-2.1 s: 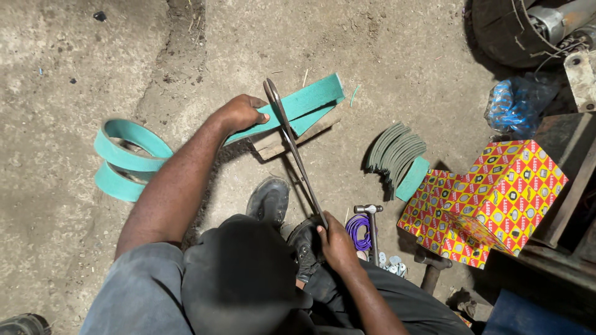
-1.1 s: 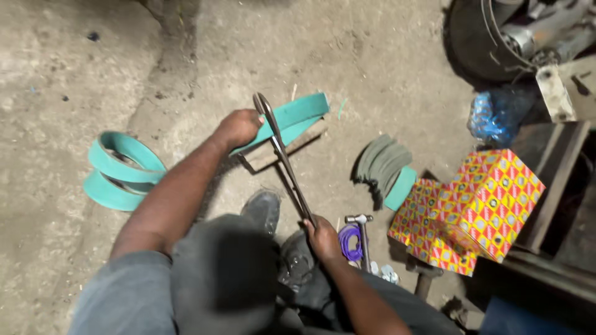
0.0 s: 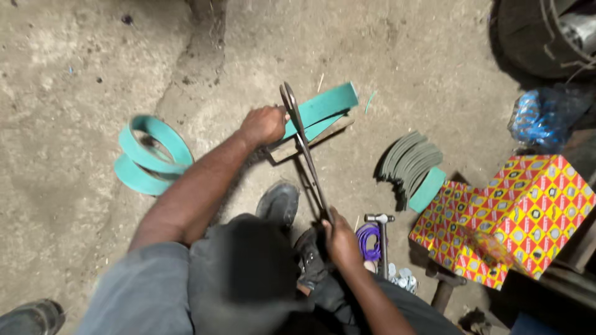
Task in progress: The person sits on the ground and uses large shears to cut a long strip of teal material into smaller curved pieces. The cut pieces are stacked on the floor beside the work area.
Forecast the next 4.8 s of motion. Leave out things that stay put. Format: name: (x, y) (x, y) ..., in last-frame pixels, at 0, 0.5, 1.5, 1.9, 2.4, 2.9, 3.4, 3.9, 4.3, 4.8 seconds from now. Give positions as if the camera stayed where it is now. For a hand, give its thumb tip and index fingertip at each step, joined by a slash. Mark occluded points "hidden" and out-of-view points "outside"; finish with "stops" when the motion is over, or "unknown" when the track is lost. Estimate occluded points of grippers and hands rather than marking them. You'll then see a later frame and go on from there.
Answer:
long coiled teal strip: (160, 165) (161, 159) (164, 154) (164, 157) (163, 153) (175, 167) (180, 181) (156, 139) (186, 101) (172, 109)
left hand: (286, 119)/(283, 116) (288, 123)/(283, 122) (288, 129)/(286, 127) (288, 134)/(286, 132) (289, 136)/(287, 134) (306, 191)/(303, 186) (282, 208)/(289, 198) (252, 88)/(243, 74) (280, 119)/(278, 108) (284, 121)/(282, 107)
right hand: (321, 223)/(330, 208) (323, 219)/(329, 202) (321, 222)/(328, 205) (318, 218)/(326, 201) (324, 224)/(331, 208) (316, 218)/(326, 201) (351, 180)/(351, 169) (322, 225)/(328, 214) (324, 227)/(332, 209) (323, 222)/(330, 207)

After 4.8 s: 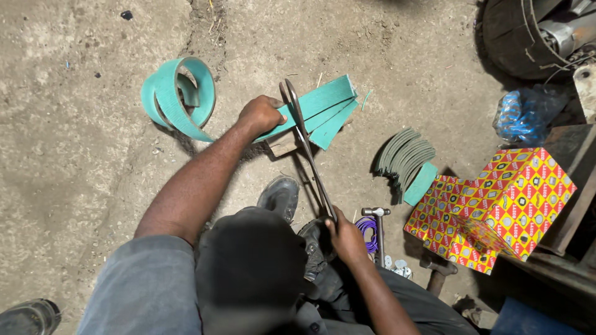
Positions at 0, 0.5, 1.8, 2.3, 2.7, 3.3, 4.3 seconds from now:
large metal shears: (308, 151) (300, 144) (307, 141) stops
long coiled teal strip: (172, 110) (172, 96) (189, 86) (189, 96) (194, 96) (207, 94) (244, 190)
left hand: (285, 120)/(283, 106) (283, 118)/(280, 110) (290, 109)/(285, 106) (292, 116)/(286, 112) (292, 119)/(288, 115) (292, 125)/(288, 122) (310, 170)/(312, 156)
right hand: (326, 220)/(332, 205) (324, 213)/(331, 201) (329, 211)/(336, 199) (327, 212)/(335, 199) (329, 211)/(337, 200) (317, 201)/(323, 189) (315, 170)/(315, 165)

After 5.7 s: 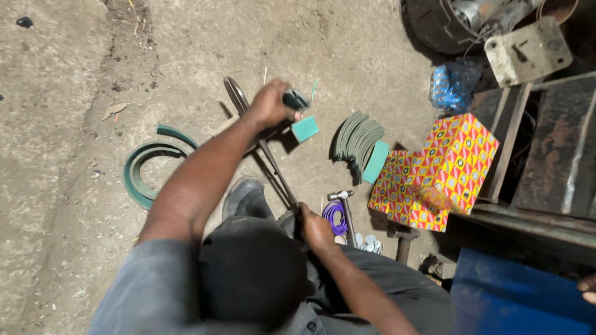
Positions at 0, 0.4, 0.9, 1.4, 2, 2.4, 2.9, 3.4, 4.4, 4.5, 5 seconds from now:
large metal shears: (264, 149) (263, 157) (264, 162) (263, 168) outside outside outside outside (249, 162) (261, 161) (257, 161)
long coiled teal strip: (135, 172) (135, 172) (175, 192) (164, 194) (225, 258) (110, 279) (159, 333) (255, 199) (101, 174) (113, 153) (133, 110)
bunch of cut teal pieces: (300, 114) (318, 131) (316, 155) stops
left hand: (303, 106)/(293, 83) (331, 108)/(321, 69) (184, 209)/(154, 189) (189, 221)/(182, 211) (217, 241)/(200, 204) outside outside (263, 206)/(255, 180) (197, 117)/(183, 114) (203, 109)/(190, 106) (223, 112)/(214, 107)
right hand: (308, 226)/(304, 205) (302, 227)/(304, 207) (293, 247)/(292, 225) (312, 238)/(315, 216) (446, 276)/(400, 197) (381, 124)/(353, 96) (297, 159)/(259, 159) (281, 179)/(253, 165) (298, 225)/(305, 209) (293, 223)/(299, 209) (295, 223)/(297, 203)

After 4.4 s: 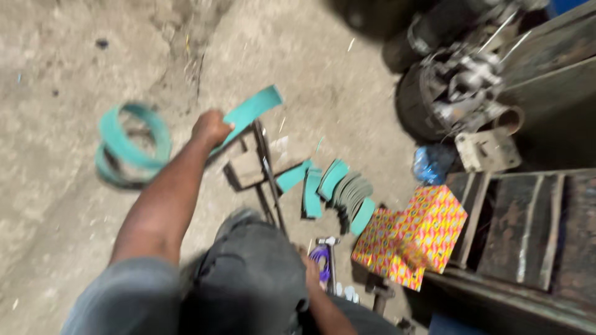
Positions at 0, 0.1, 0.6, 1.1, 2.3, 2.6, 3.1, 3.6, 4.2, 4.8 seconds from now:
large metal shears: (270, 177) (281, 178) (279, 177) (279, 170) (280, 168) (281, 169) (281, 167) (280, 165) (277, 170) (284, 171)
long coiled teal strip: (140, 158) (157, 143) (183, 113) (190, 113) (187, 118) (191, 118) (188, 114) (187, 119) stops
left hand: (234, 131)/(222, 126) (241, 125)/(230, 121) (255, 133)/(248, 127) (262, 138)/(253, 130) (264, 134)/(260, 131) (264, 135)/(259, 131) (263, 138)/(258, 135) (263, 140)/(259, 135) (264, 141)/(259, 137) (266, 144)/(260, 142)
right hand: (296, 248)/(305, 234) (292, 245)/(300, 233) (296, 244)/(300, 227) (290, 237)/(296, 220) (293, 223)/(294, 218) (296, 231)/(299, 224) (296, 231)/(300, 222) (297, 226)/(301, 216) (294, 227)/(297, 216) (301, 233)/(306, 221)

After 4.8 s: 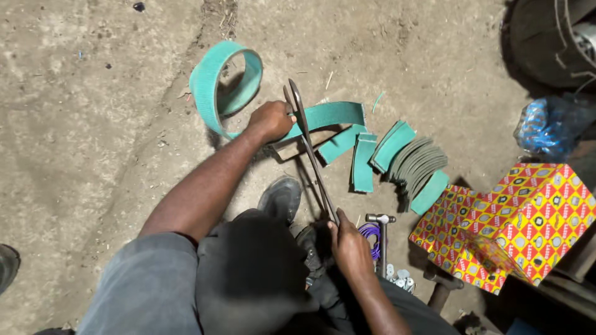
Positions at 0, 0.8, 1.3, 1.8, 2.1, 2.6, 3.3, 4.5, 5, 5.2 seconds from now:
large metal shears: (311, 154) (309, 152) (311, 151) (303, 149) (300, 142) (297, 165) (300, 156) (302, 153) (299, 147) (296, 148)
long coiled teal strip: (206, 98) (204, 101) (203, 98) (210, 103) (231, 121) (247, 207) (176, 97) (202, 98) (193, 98) (184, 104)
left hand: (293, 121)/(288, 116) (293, 125)/(288, 120) (293, 125)/(288, 123) (293, 131)/(288, 128) (314, 168)/(308, 162) (280, 200)/(284, 191) (256, 98)/(255, 93) (275, 119)/(276, 113) (278, 118)/(278, 105) (274, 123)/(274, 113)
right hand: (328, 222)/(336, 209) (331, 223)/(337, 209) (328, 221)/(335, 206) (325, 214)/(331, 199) (324, 205)/(333, 195) (356, 169)/(358, 156) (318, 220)/(326, 203) (316, 219)/(324, 200) (314, 206)/(324, 198) (311, 207)/(319, 200)

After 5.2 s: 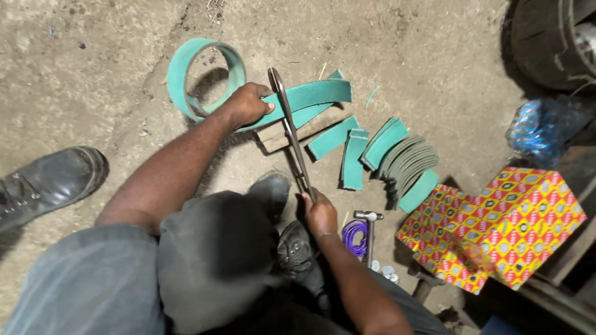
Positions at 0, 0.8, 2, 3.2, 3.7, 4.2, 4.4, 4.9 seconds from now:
large metal shears: (292, 136) (299, 145) (298, 137) (310, 127) (283, 84) (283, 84) (298, 140) (285, 108)
long coiled teal strip: (181, 86) (200, 94) (205, 96) (225, 94) (210, 152) (215, 186) (69, 131) (173, 146)
short curved teal piece: hidden hidden hidden hidden (276, 120) (276, 120) (276, 120) (268, 132)
left hand: (272, 110)/(272, 100) (279, 109)/(275, 106) (285, 115)/(282, 109) (295, 129)/(289, 123) (306, 155)/(302, 146) (251, 160)/(250, 140) (190, 95)/(173, 80) (239, 103)/(230, 105)
right hand: (306, 195)/(313, 188) (313, 204)/(321, 192) (311, 196)/(319, 184) (314, 185)/(320, 170) (311, 161)/(308, 160) (313, 182)/(330, 163) (303, 200)/(315, 185) (297, 151)/(301, 119)

